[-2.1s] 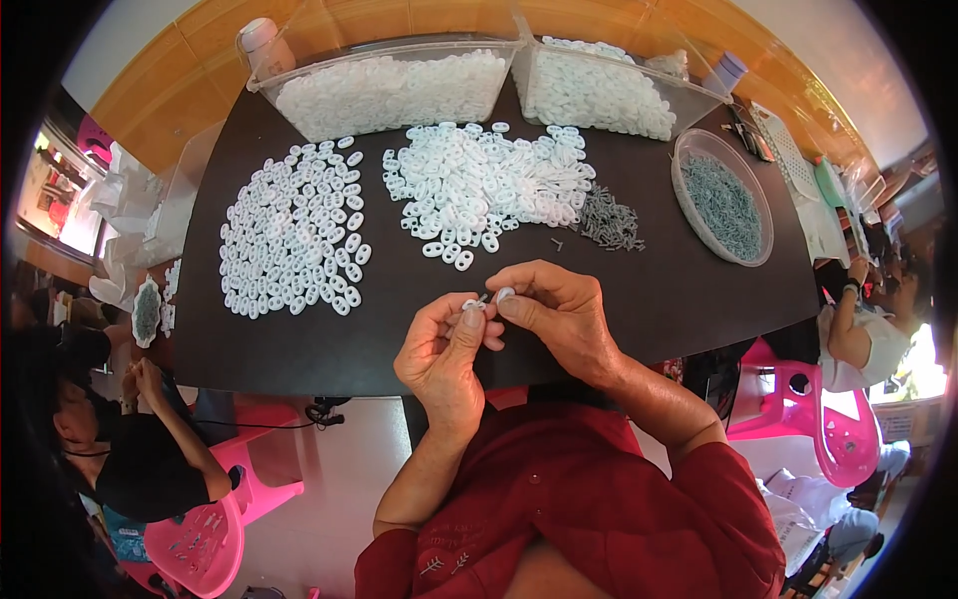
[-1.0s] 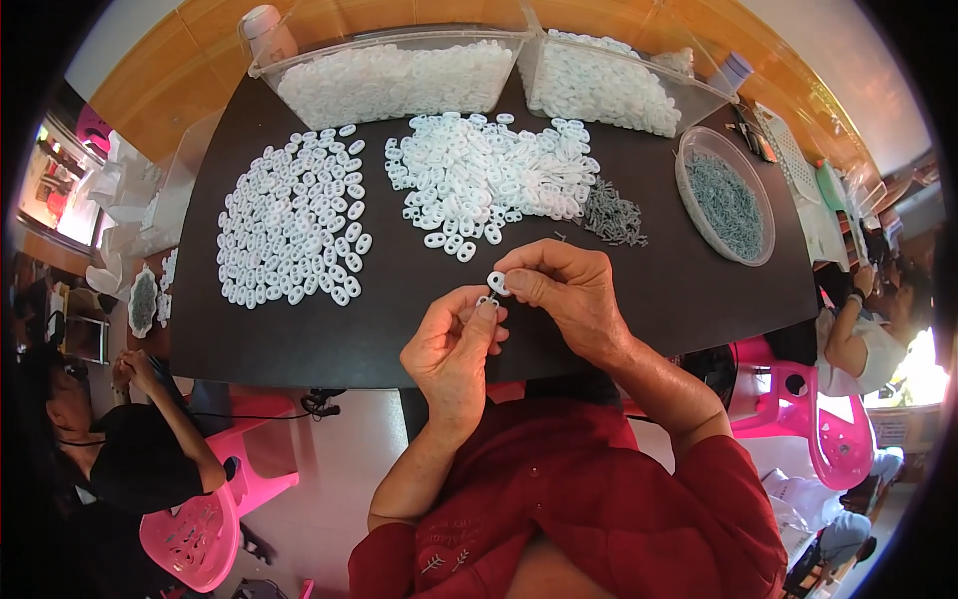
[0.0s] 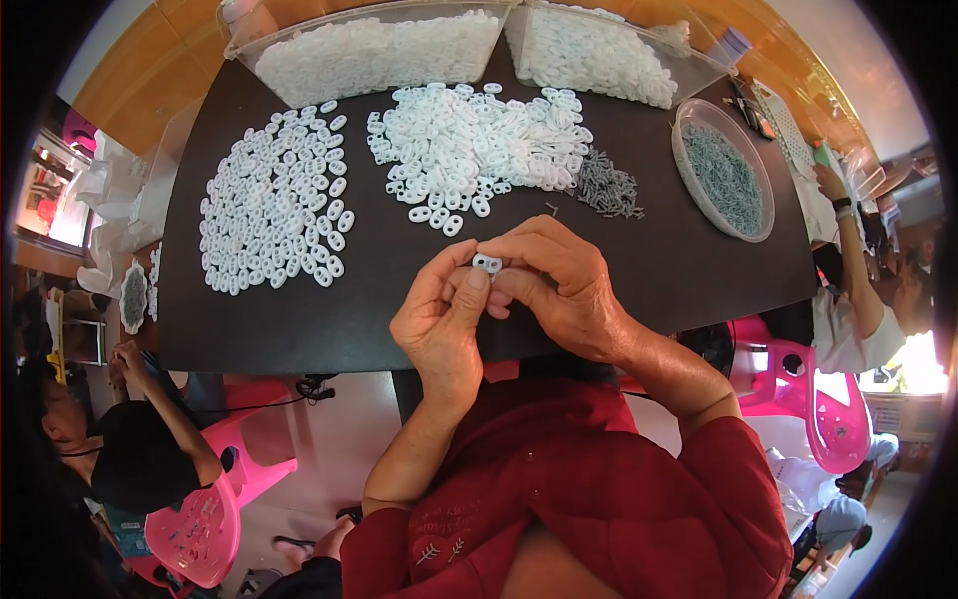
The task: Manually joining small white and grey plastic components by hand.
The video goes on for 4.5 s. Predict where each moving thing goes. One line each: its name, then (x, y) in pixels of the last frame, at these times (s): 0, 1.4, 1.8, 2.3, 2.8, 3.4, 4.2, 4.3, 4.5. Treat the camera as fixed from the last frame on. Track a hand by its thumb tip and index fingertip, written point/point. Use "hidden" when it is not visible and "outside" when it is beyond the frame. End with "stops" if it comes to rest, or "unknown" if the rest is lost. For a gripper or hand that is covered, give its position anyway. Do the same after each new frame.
left hand: (482, 271)/(472, 241) (474, 274)/(475, 247) (469, 273)/(473, 250) (465, 276)/(471, 252) (453, 282)/(462, 258) (452, 285)/(459, 256) (466, 282)/(469, 253) (474, 282)/(471, 250) (488, 273)/(475, 246)
right hand: (506, 273)/(493, 252) (496, 285)/(496, 251) (492, 282)/(490, 246) (492, 277)/(491, 247) (485, 280)/(485, 246) (478, 280)/(481, 255) (497, 276)/(499, 259) (502, 275)/(505, 256) (656, 90)/(660, 78)

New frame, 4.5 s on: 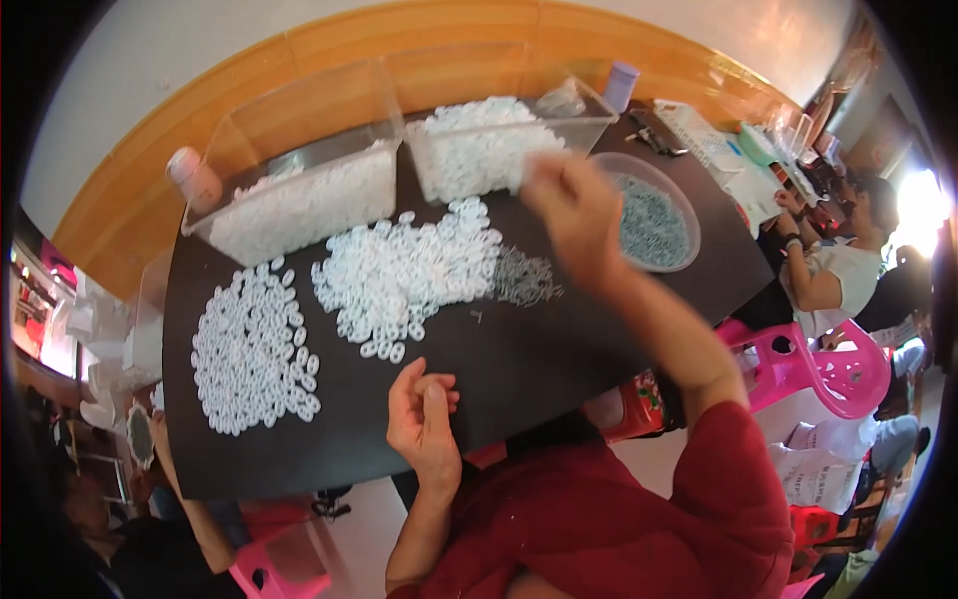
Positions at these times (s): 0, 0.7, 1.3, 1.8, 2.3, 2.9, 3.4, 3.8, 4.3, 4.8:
white oval two-hole shell: hidden hidden hidden (415, 344) hidden hidden (438, 384) (440, 386) (433, 379) (431, 368)
small grey metal spring: hidden hidden hidden hidden hidden hidden hidden hidden (448, 369) (466, 350)
left hand: (436, 381)/(422, 360) (431, 381)/(426, 364) (428, 384)/(423, 366) (395, 380)/(386, 365) (435, 365)/(440, 343) (444, 375)/(445, 368) (447, 388)/(435, 378) (443, 382)/(440, 377) (430, 377)/(437, 366) (442, 371)/(445, 364)
right hand: (535, 180)/(536, 167) (469, 323)/(466, 315) (430, 335)/(431, 328) (427, 346)/(419, 335) (481, 326)/(474, 319) (502, 306)/(489, 306) (493, 314)/(480, 308) (491, 312)/(488, 312) (461, 364)/(453, 352) (473, 351)/(472, 336)

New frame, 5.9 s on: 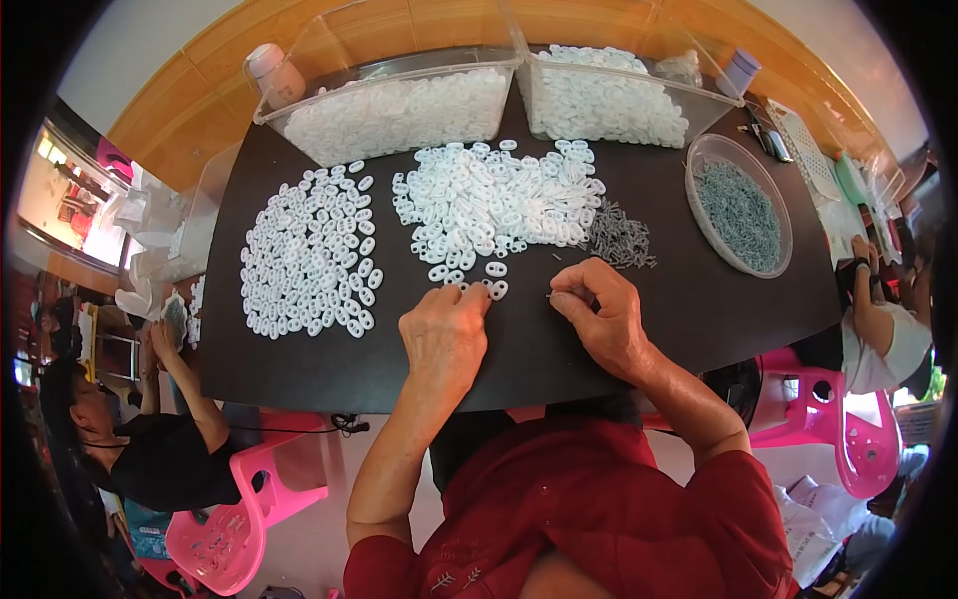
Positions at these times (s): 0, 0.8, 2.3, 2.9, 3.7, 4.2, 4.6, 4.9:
small grey metal spring: (549, 295) (548, 295) (521, 318) (518, 322) hidden hidden (486, 319) (482, 319)
white plastic cord-lock insert: hidden (495, 293) (510, 317) (510, 320) (506, 323) (503, 324) (473, 321) (471, 320)
left hand: (480, 300)/(477, 295) (479, 298)/(480, 298) (515, 317)/(513, 316) (514, 321)/(513, 322) (512, 325)/(509, 316) (509, 328)/(509, 319) (479, 325)/(476, 312) (475, 323)/(470, 305)
right hand: (559, 298)/(561, 286) (556, 296)/(558, 285) (533, 320)/(532, 305) (527, 324)/(527, 307) (522, 319)/(523, 302) (517, 320)/(518, 313) (540, 280)/(515, 274) (531, 288)/(507, 281)

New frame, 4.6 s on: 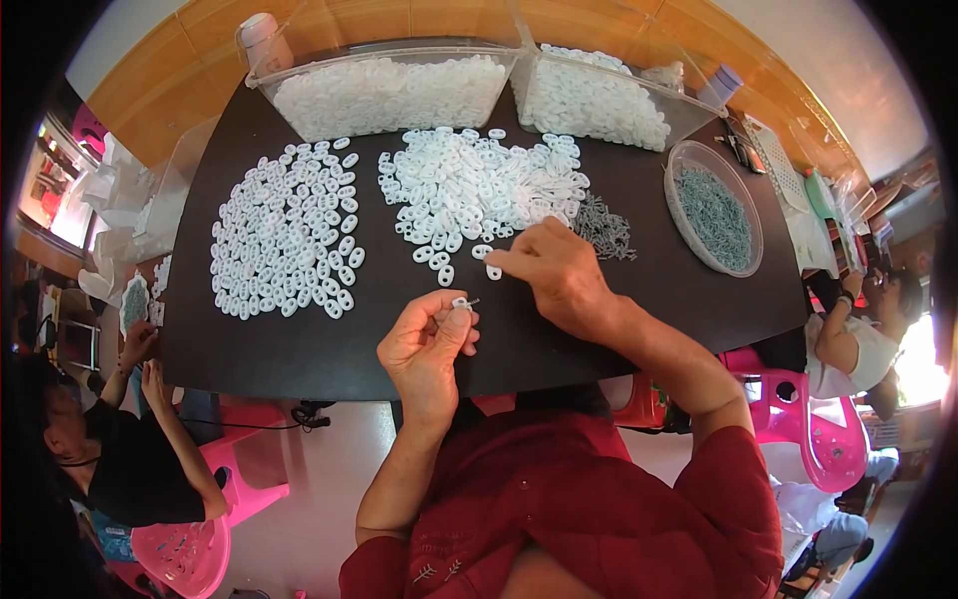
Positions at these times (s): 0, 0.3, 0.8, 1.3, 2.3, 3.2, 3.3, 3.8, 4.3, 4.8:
white oval two-hole shell: (494, 270) (492, 274) (494, 300) (499, 302) (490, 299) stops
white plastic cord-lock insert: (460, 304) (458, 303) (469, 300) (475, 303) (476, 317) (485, 312) stops
left hand: (466, 308)/(462, 295) (463, 306)/(457, 287) (473, 303)/(468, 282) (473, 307)/(473, 286) (476, 319)/(474, 303) stops
right hand: (526, 267)/(502, 259) (515, 275)/(492, 267) (503, 301)/(493, 286) (503, 304)/(489, 293) (501, 300)/(488, 287) (504, 316)/(494, 295) (500, 328)/(491, 300) stops

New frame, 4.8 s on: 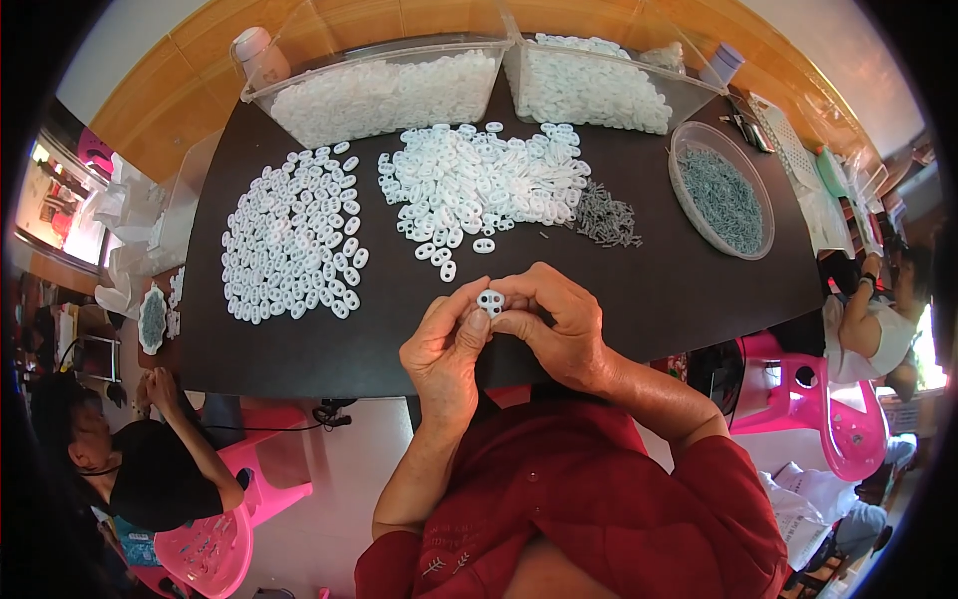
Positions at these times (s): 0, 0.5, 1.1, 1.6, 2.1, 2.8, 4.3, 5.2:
white oval two-hole shell: (491, 299) (484, 312) (491, 308) (494, 319) (494, 321) hidden hidden hidden
left hand: (483, 309)/(481, 284) (478, 322)/(475, 297) (478, 322)/(483, 299) (480, 329)/(484, 307) (478, 325)/(486, 310) (457, 290)/(451, 273) (504, 265)/(510, 259) (505, 291)/(503, 286)
right hand: (500, 317)/(496, 291) (491, 326)/(492, 298) (495, 321)/(501, 297) (496, 325)/(501, 304) (498, 321)/(500, 310) (665, 59)/(667, 47) (549, 252)/(552, 251) (522, 293)/(521, 274)

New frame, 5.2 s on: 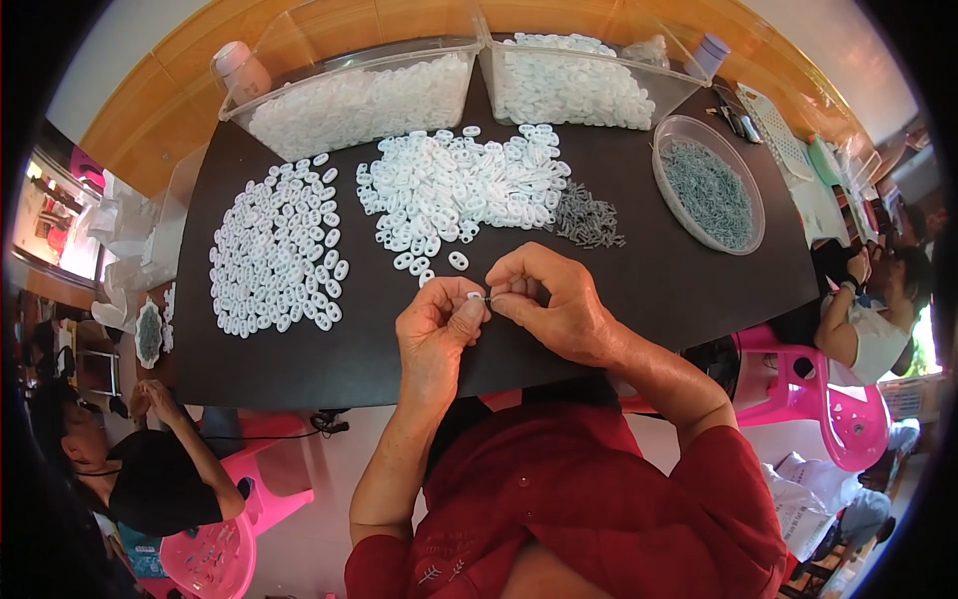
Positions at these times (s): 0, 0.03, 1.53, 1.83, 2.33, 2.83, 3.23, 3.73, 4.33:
white plastic cord-lock insert: (474, 297) (476, 297) (471, 305) (470, 306) (473, 306) (476, 304) (463, 302) (459, 301) (431, 302)
small grey metal spring: (488, 298) (489, 298) (483, 307) (480, 307) (481, 307) hidden hidden hidden (442, 297)
left hand: (482, 298)/(481, 294) (482, 299)/(481, 294) (474, 304)/(478, 297) (472, 307)/(477, 303) (477, 306)/(478, 303) (479, 308)/(478, 303) (463, 301)/(470, 295) (462, 303)/(468, 294) (434, 304)/(431, 285)
right hand: (500, 300)/(499, 280) (499, 300)/(498, 281) (493, 305)/(491, 288) (491, 306)/(486, 290) (492, 306)/(485, 295) (485, 303)/(482, 291) (477, 300)/(474, 293) (476, 295)/(481, 295) (470, 264)/(473, 257)

